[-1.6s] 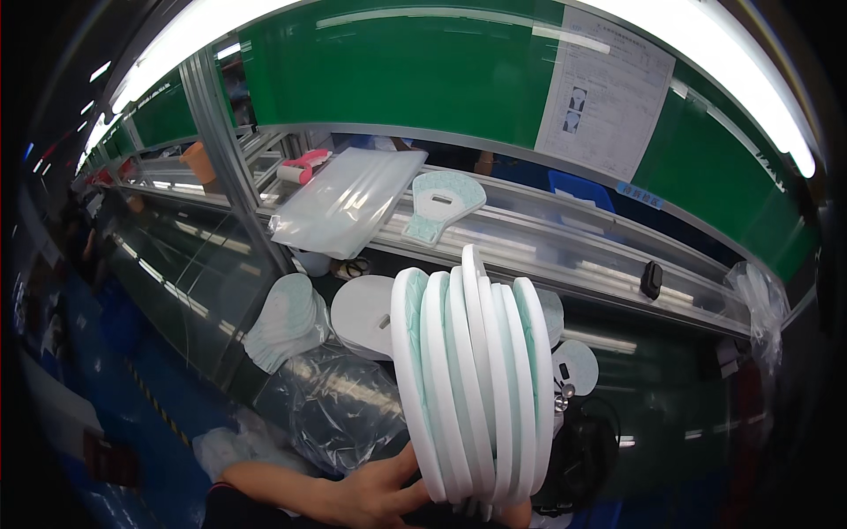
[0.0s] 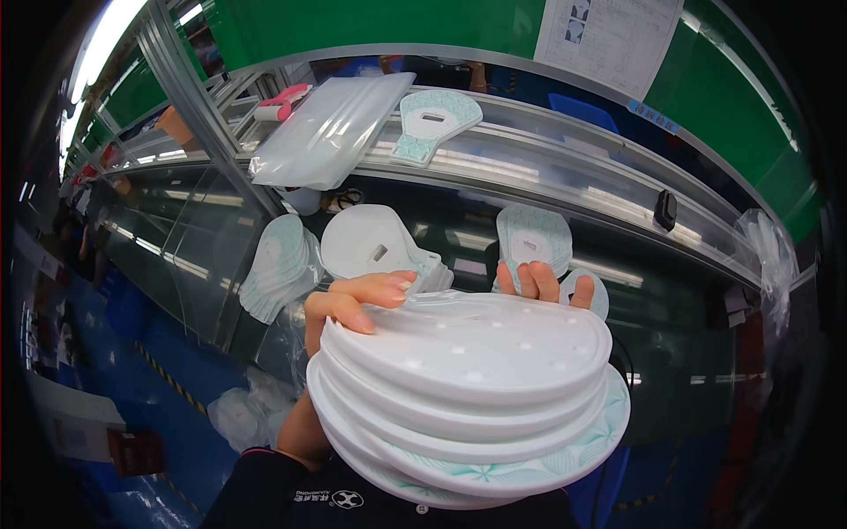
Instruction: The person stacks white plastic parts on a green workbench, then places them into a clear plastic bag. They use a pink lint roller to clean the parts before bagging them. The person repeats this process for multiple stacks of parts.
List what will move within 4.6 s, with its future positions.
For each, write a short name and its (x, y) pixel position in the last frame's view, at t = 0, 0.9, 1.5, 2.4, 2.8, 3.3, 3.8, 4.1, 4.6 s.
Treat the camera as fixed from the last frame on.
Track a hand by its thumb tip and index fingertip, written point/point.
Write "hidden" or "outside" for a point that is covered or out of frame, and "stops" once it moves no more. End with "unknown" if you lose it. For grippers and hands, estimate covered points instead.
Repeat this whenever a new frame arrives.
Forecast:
stack of white plastic parts: (463, 390) (482, 393) (525, 404) (559, 385) (539, 309) (514, 332) (407, 348) (372, 350) (344, 342)
clear plastic bag: (298, 346) (298, 346) (298, 346) (298, 346) (298, 346) (343, 377) (298, 380) (244, 394) (254, 425)
left hand: (371, 354)/(360, 325) (391, 376)/(384, 343) (468, 436)/(452, 394) (513, 416)/(482, 342) (465, 344)/(438, 300) (340, 354)/(337, 354) (311, 286)/(307, 294) (413, 315)/(391, 277) (432, 452)/(417, 407)
right hand: (587, 340)/(588, 277) (579, 340)/(578, 322) (598, 329)/(593, 312) (610, 344)/(586, 294) (579, 324)/(568, 295) (553, 340)/(547, 312) (422, 347)/(432, 301) (391, 353)/(404, 313) (355, 332)/(360, 306)

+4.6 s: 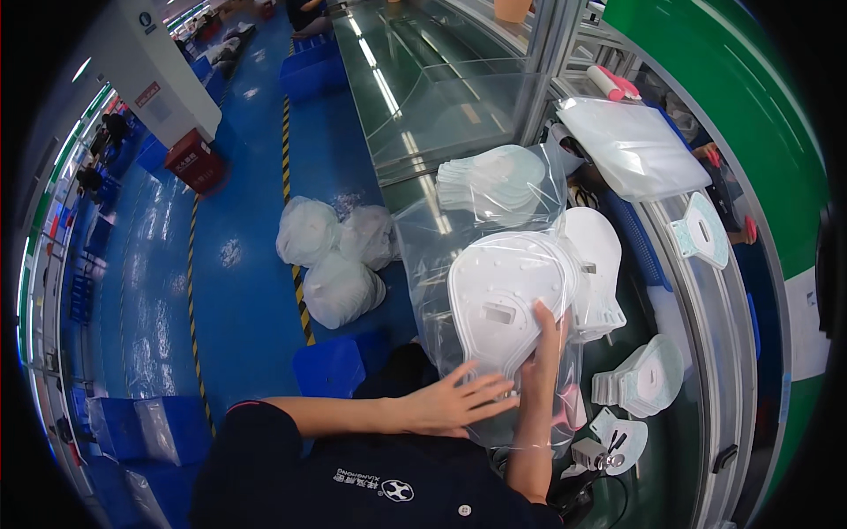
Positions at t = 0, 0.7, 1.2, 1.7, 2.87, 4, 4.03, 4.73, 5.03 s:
stack of white plastic parts: (510, 298) (489, 283) (472, 298) (467, 307) (477, 274) stops
clear plastic bag: (487, 317) (461, 302) (445, 329) (471, 328) (479, 333) (529, 349) stops
left hand: (468, 437)/(512, 401) (407, 385)/(417, 379) (451, 471)/(455, 463) (455, 466)/(456, 462) (483, 407)/(492, 386) unknown
right hand: (540, 306)/(551, 290) (529, 285)/(518, 274) (503, 305)/(495, 291) (465, 325)/(473, 323) (479, 319)/(471, 319) (547, 383)/(544, 372) (547, 384)/(544, 373) (572, 336)/(624, 325) (575, 323)/(620, 317)

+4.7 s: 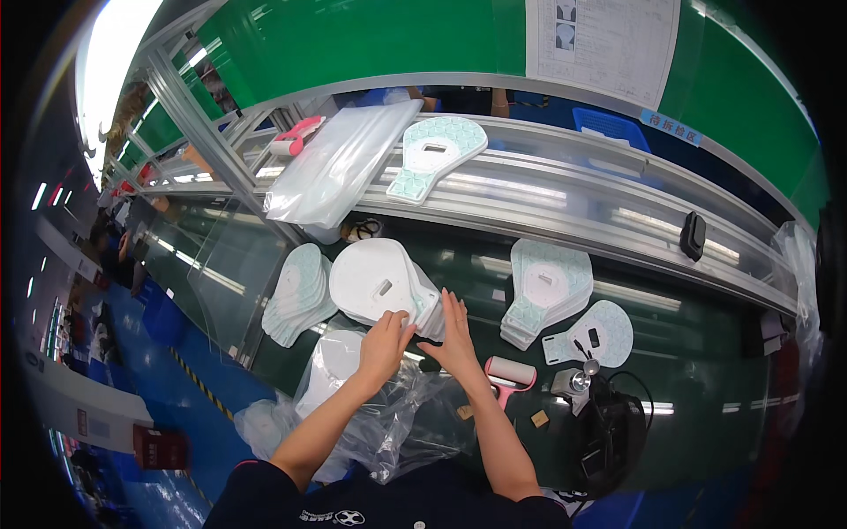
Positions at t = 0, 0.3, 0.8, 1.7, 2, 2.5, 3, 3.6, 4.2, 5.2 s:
left hand: (411, 327)/(404, 316) (413, 317)/(416, 299) (400, 317)/(392, 289) (418, 312)/(418, 291) (412, 311)/(417, 292) (420, 313)/(422, 292) stops

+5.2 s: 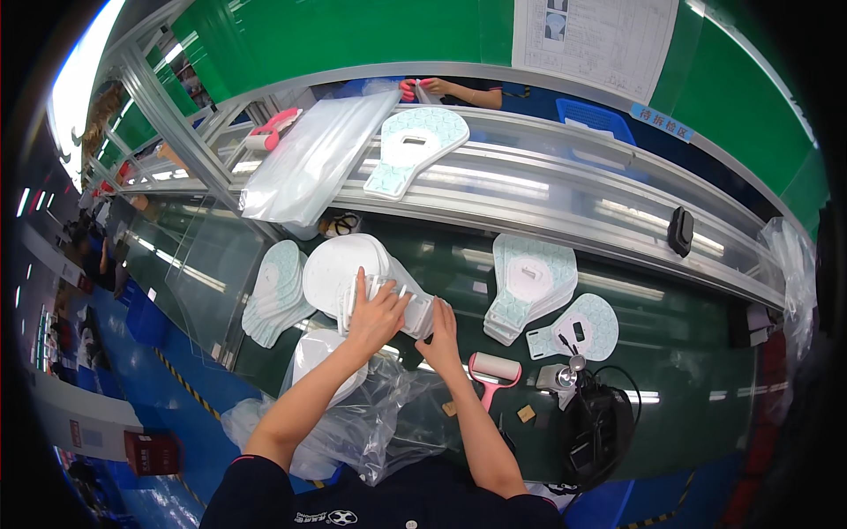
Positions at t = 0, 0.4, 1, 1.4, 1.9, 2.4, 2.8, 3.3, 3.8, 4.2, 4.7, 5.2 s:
stack of white plastic parts: (359, 280) (355, 280) (347, 287) (322, 320) (364, 390) (441, 457) (478, 475) (472, 464) (460, 452) (426, 454) (380, 452) (343, 444)
left hand: (400, 313)/(407, 294) (390, 317)/(392, 292) (315, 295)/(349, 289) (290, 319)/(308, 303) (266, 375)/(283, 332) (360, 474)/(264, 391) (390, 493)/(220, 412) (349, 470)/(283, 430) (367, 468)/(305, 416) (306, 438)/(290, 397) (274, 369)/(288, 334) (273, 332)/(305, 297)
right hand: (421, 332)/(441, 297) (422, 291)/(413, 294) (363, 311)/(396, 262) (384, 325)/(392, 304) (421, 366)/(427, 323) (595, 357)/(587, 286) (616, 361)/(616, 296) (587, 333)/(596, 284) (584, 350)/(587, 291) (584, 363)/(592, 300) (502, 428)/(559, 375) (530, 479)/(464, 409)

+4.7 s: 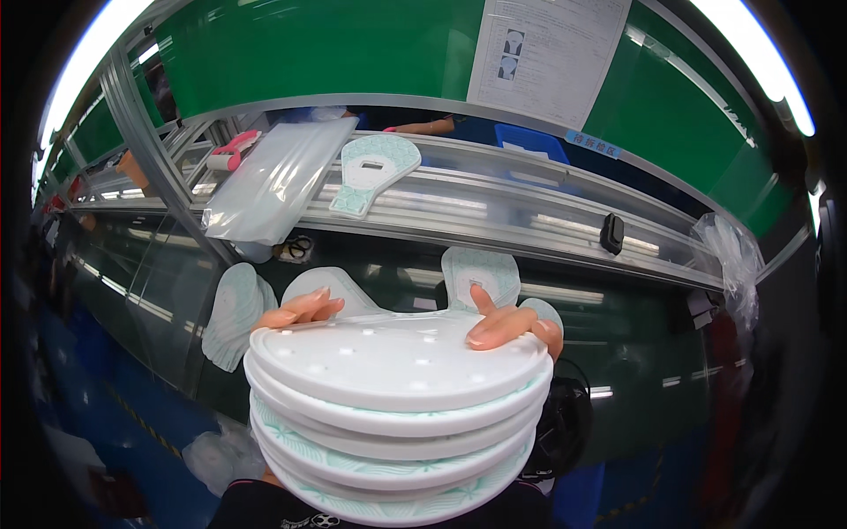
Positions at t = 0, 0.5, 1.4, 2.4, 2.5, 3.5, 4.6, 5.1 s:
stack of white plastic parts: (400, 410) (368, 408) (348, 266) (429, 292) (430, 291) (485, 310) (476, 322) (429, 373)
left hand: (284, 362)/(298, 325) (274, 331)/(305, 295) (251, 209)/(301, 196) (349, 214)/(369, 218) (350, 215)/(369, 218) (270, 402)/(423, 187) outside/(384, 391) (355, 394)/(307, 357)
right hand: (492, 369)/(527, 317) (530, 380)/(473, 337) (560, 360)/(428, 287) (598, 339)/(489, 291) (597, 340)/(490, 291) (456, 331)/(412, 322) (466, 363)/(460, 315) (484, 358)/(493, 297)

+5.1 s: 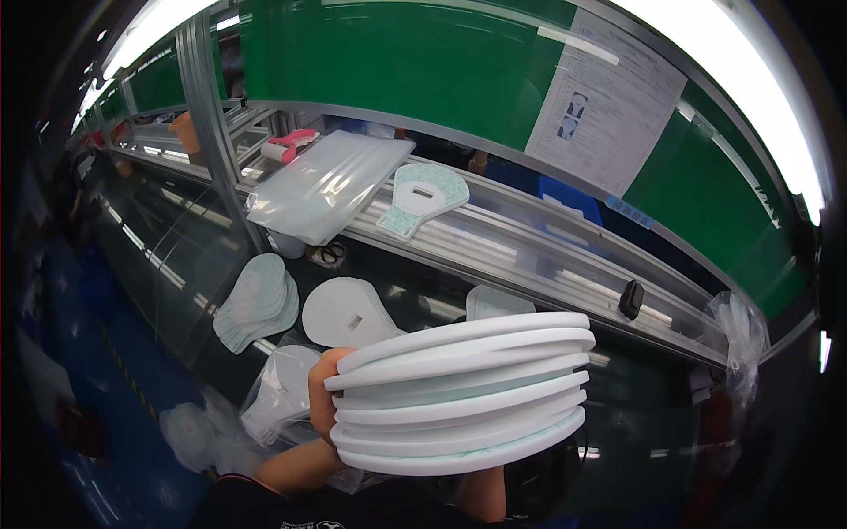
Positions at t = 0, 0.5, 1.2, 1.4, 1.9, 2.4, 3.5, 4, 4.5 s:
stack of white plastic parts: (459, 394) (473, 441) (476, 449) (478, 450) (474, 445) (476, 444) (498, 435) (488, 439) (486, 445)
left hand: (387, 400)/(349, 357) (393, 416)/(380, 370) (394, 426)/(388, 385) (396, 429)/(389, 392) (392, 420)/(384, 388) (397, 427)/(390, 393) (467, 475)/(493, 465) (495, 478)/(495, 453) (479, 525)/(494, 512)
right hand: (508, 391)/(525, 338) (544, 397)/(551, 342) (547, 404)/(549, 363) (544, 407)/(547, 365) (536, 405)/(539, 366) (537, 406)/(535, 383) (563, 416)/(551, 402) stops

